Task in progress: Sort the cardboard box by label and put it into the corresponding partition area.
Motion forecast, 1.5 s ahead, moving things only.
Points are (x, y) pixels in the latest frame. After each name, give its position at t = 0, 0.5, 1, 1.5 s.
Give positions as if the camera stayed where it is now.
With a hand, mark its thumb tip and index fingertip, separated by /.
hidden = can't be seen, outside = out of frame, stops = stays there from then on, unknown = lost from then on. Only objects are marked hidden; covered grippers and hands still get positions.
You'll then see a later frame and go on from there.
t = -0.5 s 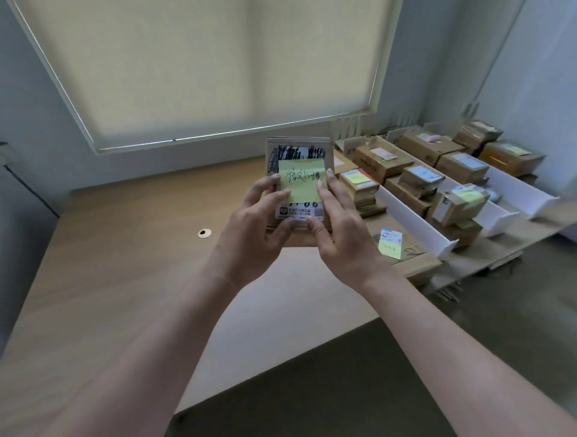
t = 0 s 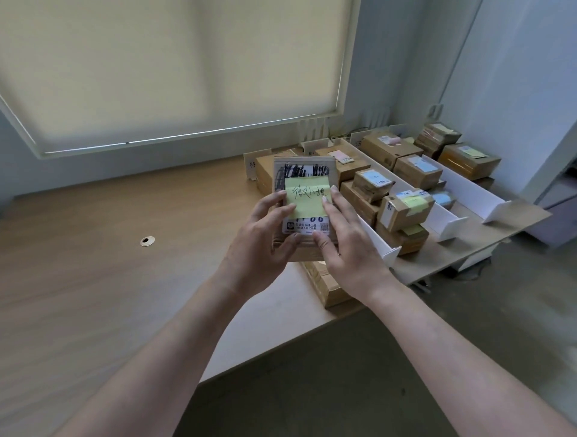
small cardboard box with green sticky note: (306, 202) (329, 185) (333, 201) (335, 221)
left hand: (300, 234)/(292, 205) (328, 203)/(323, 189) (334, 214)/(329, 206) (336, 234)/(331, 226)
right hand: (316, 231)/(325, 194) (339, 202)/(342, 178) (343, 212)/(341, 196) (343, 233)/(338, 216)

